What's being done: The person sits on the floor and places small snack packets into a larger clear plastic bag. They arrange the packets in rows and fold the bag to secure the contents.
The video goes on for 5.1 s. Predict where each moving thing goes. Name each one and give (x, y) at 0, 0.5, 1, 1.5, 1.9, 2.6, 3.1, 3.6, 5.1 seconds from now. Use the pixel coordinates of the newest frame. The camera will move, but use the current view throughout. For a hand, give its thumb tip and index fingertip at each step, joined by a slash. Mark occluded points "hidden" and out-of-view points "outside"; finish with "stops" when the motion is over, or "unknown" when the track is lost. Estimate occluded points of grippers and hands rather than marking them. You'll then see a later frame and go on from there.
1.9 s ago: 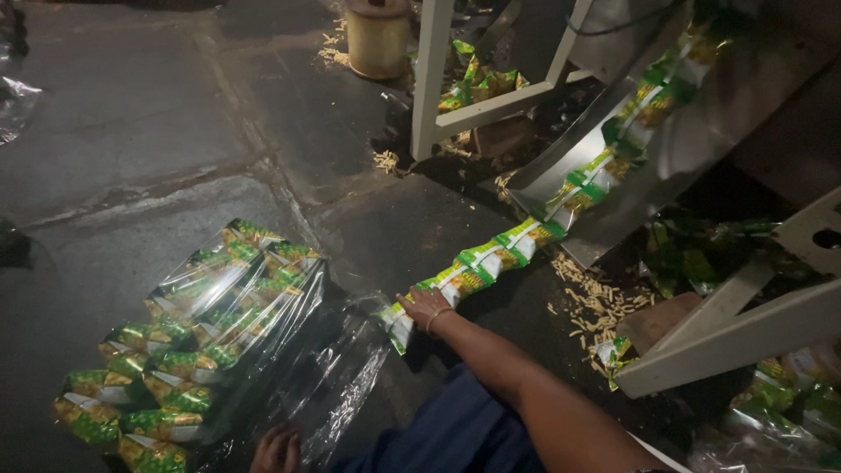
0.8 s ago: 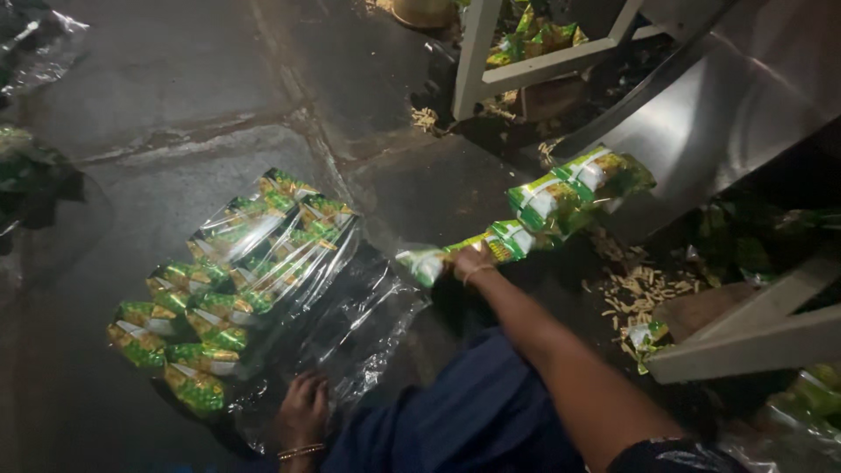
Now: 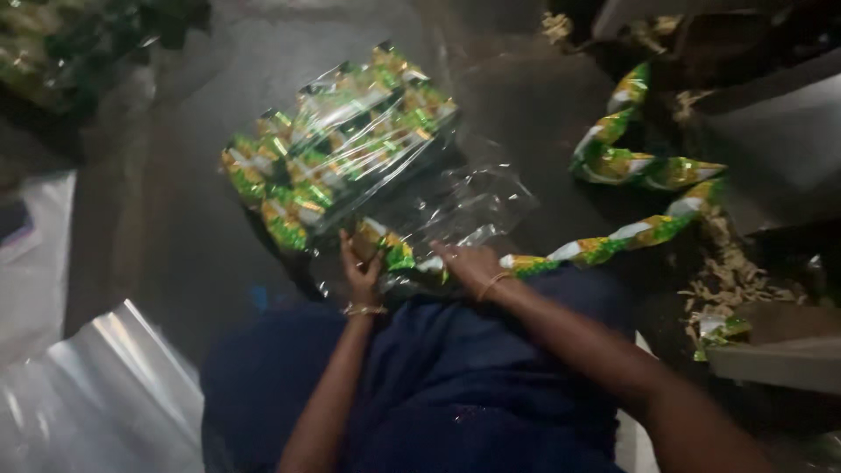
strip of green snack packets: (650, 230) (642, 240) (644, 243) (649, 253) (675, 268) (713, 237) (710, 249) (603, 185) (559, 230)
clear plastic bag with rows of snack packets: (368, 164) (368, 164) (358, 173) (341, 166) (363, 165) (357, 170) (362, 177) (350, 159) (359, 162)
left hand: (379, 252)/(347, 230) (402, 264)/(402, 250) (367, 251)/(364, 250) (364, 262)/(364, 253) (427, 265)/(435, 254) (442, 225)/(449, 208) (438, 218)/(440, 217) (412, 207)/(419, 194) (408, 228)/(412, 222)
right hand: (455, 263)/(429, 234) (435, 287)/(413, 252) (440, 292)/(437, 231) (402, 262)/(399, 218) (451, 195)/(462, 164) (457, 209)/(454, 194) (554, 265)/(540, 236) (467, 220)/(444, 194) (530, 242)/(517, 234)

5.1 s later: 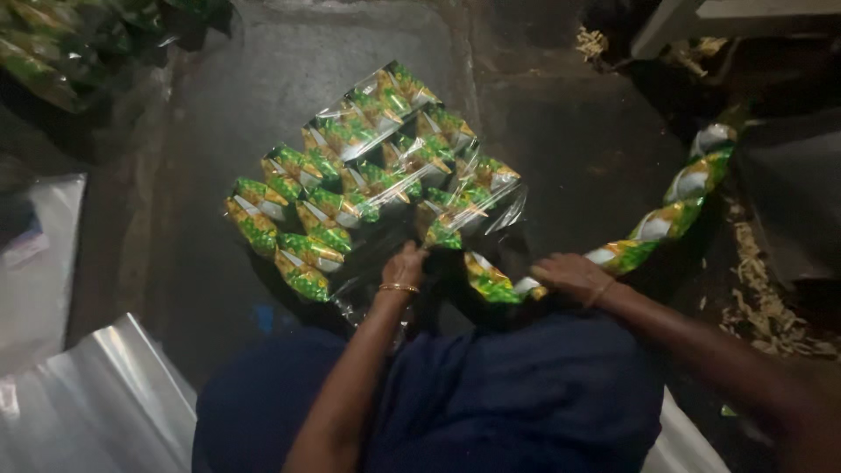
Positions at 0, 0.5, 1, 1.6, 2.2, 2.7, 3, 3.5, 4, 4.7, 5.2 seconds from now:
strip of green snack packets: (578, 269) (555, 273) (523, 270) (506, 272) (496, 264) (471, 262) (454, 259) (433, 252) (425, 230) (423, 229) (414, 223)
clear plastic bag with rows of snack packets: (372, 191) (374, 179) (377, 175) (382, 176) (379, 173) (375, 175) (378, 174) (372, 169) (372, 163) stops
left hand: (419, 255)/(424, 249) (405, 264)/(422, 249) (413, 254)/(419, 232) (416, 291)/(429, 275) (408, 292)/(413, 266) (408, 286)/(412, 272) (407, 283)/(414, 265) (382, 294)/(375, 271) (377, 273)/(363, 249) (385, 279)/(368, 260) (386, 281)/(371, 263)
right hand: (547, 281)/(533, 270) (454, 271)/(440, 245) (439, 263)/(445, 234) (426, 245)/(436, 218) (550, 301)/(532, 248) (449, 308)/(418, 295) (440, 303)/(413, 289) (437, 300)/(412, 247) (415, 295)/(406, 237) (394, 274)/(398, 234) (394, 277)/(401, 239)

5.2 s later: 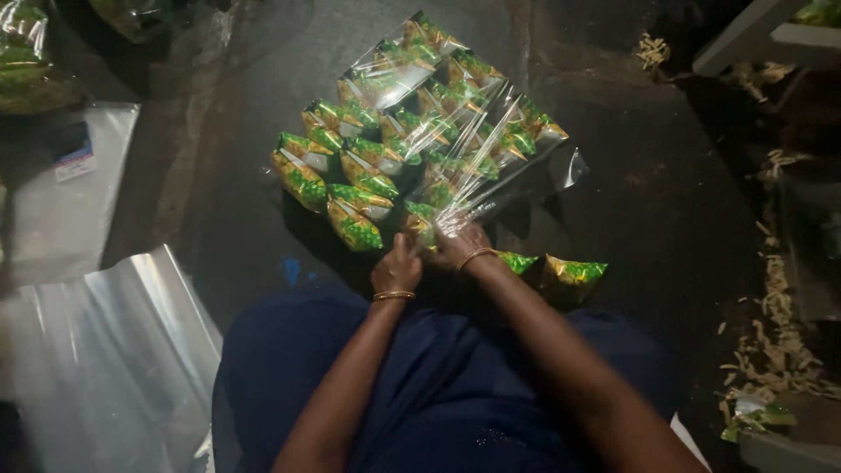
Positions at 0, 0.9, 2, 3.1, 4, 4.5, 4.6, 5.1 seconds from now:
strip of green snack packets: (453, 204) (440, 201) (444, 194) (451, 178) (436, 198) (444, 181) (438, 181) (435, 199)
clear plastic bag with rows of snack packets: (420, 138) (409, 137) (415, 132) (416, 138) (408, 166) (408, 142) (405, 146) (405, 166)
left hand: (417, 258)/(404, 238) (413, 255)/(403, 238) (385, 243)/(380, 237) (392, 254)/(386, 252) (421, 339)/(437, 305) (557, 216)/(589, 181) (574, 169)/(603, 151) (563, 229)/(564, 230)
right hand: (426, 254)/(437, 218) (504, 305)/(475, 274) (441, 284)/(428, 237) (402, 260)/(407, 232) (410, 294)/(408, 278) (500, 213)/(513, 202) (500, 214)/(513, 203) (494, 221)/(506, 207)

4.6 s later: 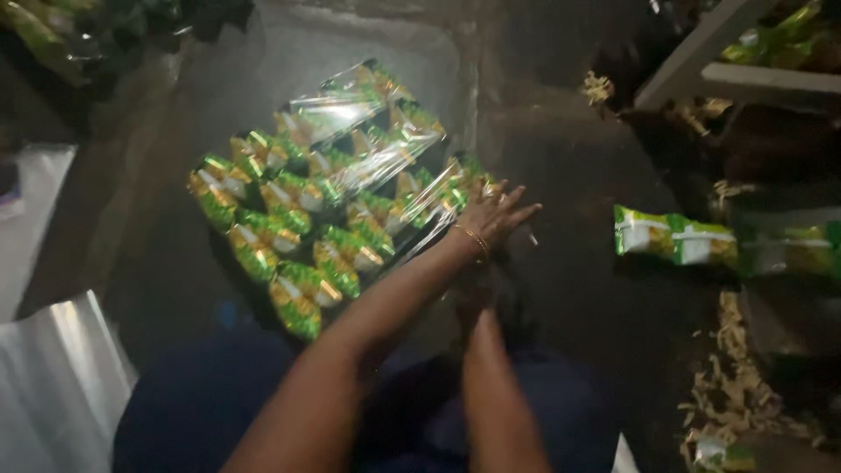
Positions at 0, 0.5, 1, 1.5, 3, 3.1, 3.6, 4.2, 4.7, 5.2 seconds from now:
strip of green snack packets: (381, 230) (383, 247) (390, 242) (420, 236) hidden hidden hidden hidden hidden hidden
clear plastic bag with rows of snack packets: (348, 194) (352, 212) (375, 204) (398, 199) outside outside hidden hidden hidden hidden
left hand: (516, 220)/(543, 203) (514, 279)/(517, 278) (328, 343)/(292, 291) (355, 371)/(367, 334) outside outside (193, 421)/(190, 417) (389, 364)/(390, 351) (481, 415)/(490, 386) outside/(537, 421)
right hand: (450, 263)/(463, 251) (444, 270)/(457, 255) (381, 301)/(382, 276) (357, 328)/(357, 310) (169, 168)/(119, 148) (16, 228)/outside (450, 376)/(451, 347) (474, 429)/(483, 408) outside outside

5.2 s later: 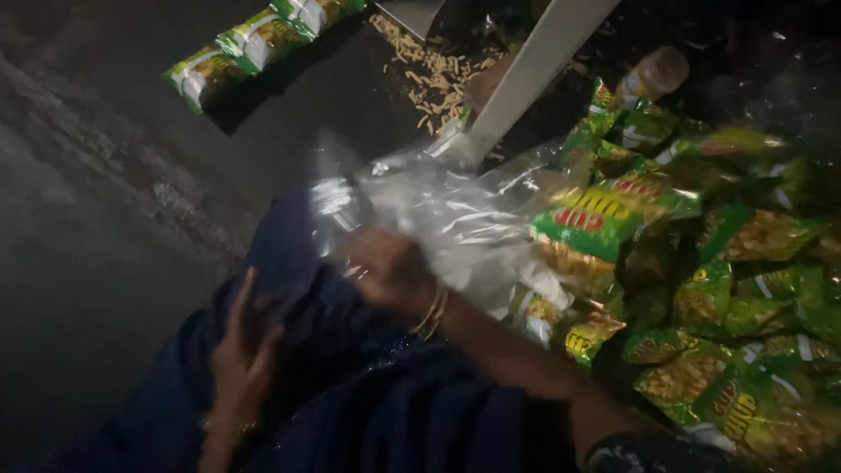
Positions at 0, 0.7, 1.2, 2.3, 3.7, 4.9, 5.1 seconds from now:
empty clear plastic bag: (414, 210) (230, 266) (206, 318) outside stops
empty clear plastic bag: (480, 223) (418, 227) (390, 126) (201, 257) (51, 393) outside outside
left hand: (284, 318)/(249, 271) (139, 374)/(148, 373) (107, 404)/(93, 400) (165, 453)/(54, 435) (31, 448)/(55, 410) outside outside
right hand: (356, 273)/(351, 263) (453, 195)/(468, 171) (407, 232)/(400, 220) (234, 358)/(232, 351) (181, 267)/(181, 265) (138, 270)/(131, 279) (146, 319)/(137, 302)

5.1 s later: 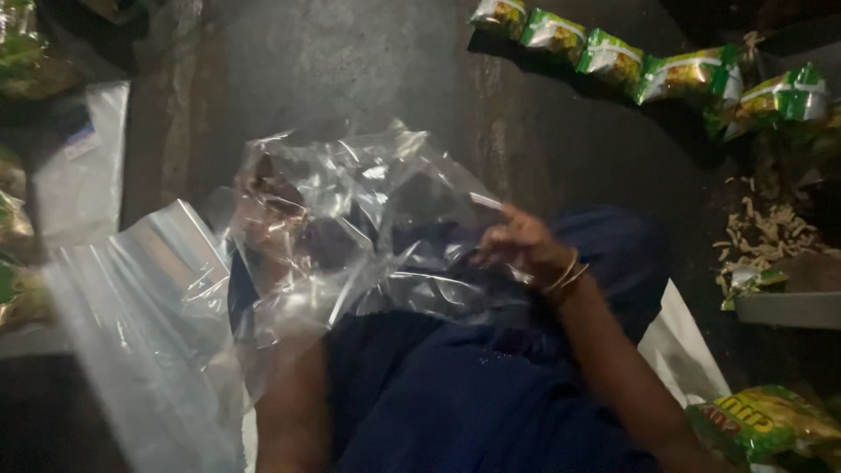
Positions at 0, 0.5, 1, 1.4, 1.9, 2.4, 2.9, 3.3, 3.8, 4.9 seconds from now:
empty clear plastic bag: (368, 230) (466, 238) (521, 211) (587, 210) (631, 262) (636, 236) (653, 229) (582, 254) (491, 241) (473, 219)
strip of green snack packets: (683, 76) (683, 76) (683, 76) (683, 76) (683, 76) (683, 76) (683, 76) (683, 76) (706, 95) (606, 110)
left hand: (283, 250)/(284, 235) (352, 218)/(340, 186) (523, 275)/(534, 263) (539, 242)/(519, 245) (567, 294)/(566, 284) (499, 183)/(489, 167) (480, 173)/(512, 136) (634, 444)/(720, 437) (419, 265)/(420, 267) (408, 182)/(401, 178)
right hand: (500, 221)/(480, 199) (616, 143)/(605, 124) (680, 153)/(670, 136) (768, 274)/(835, 255) (592, 286)/(594, 278) (741, 311)/(742, 314) outside (502, 215)/(498, 189) (596, 115)/(603, 91) (473, 168)/(474, 139)

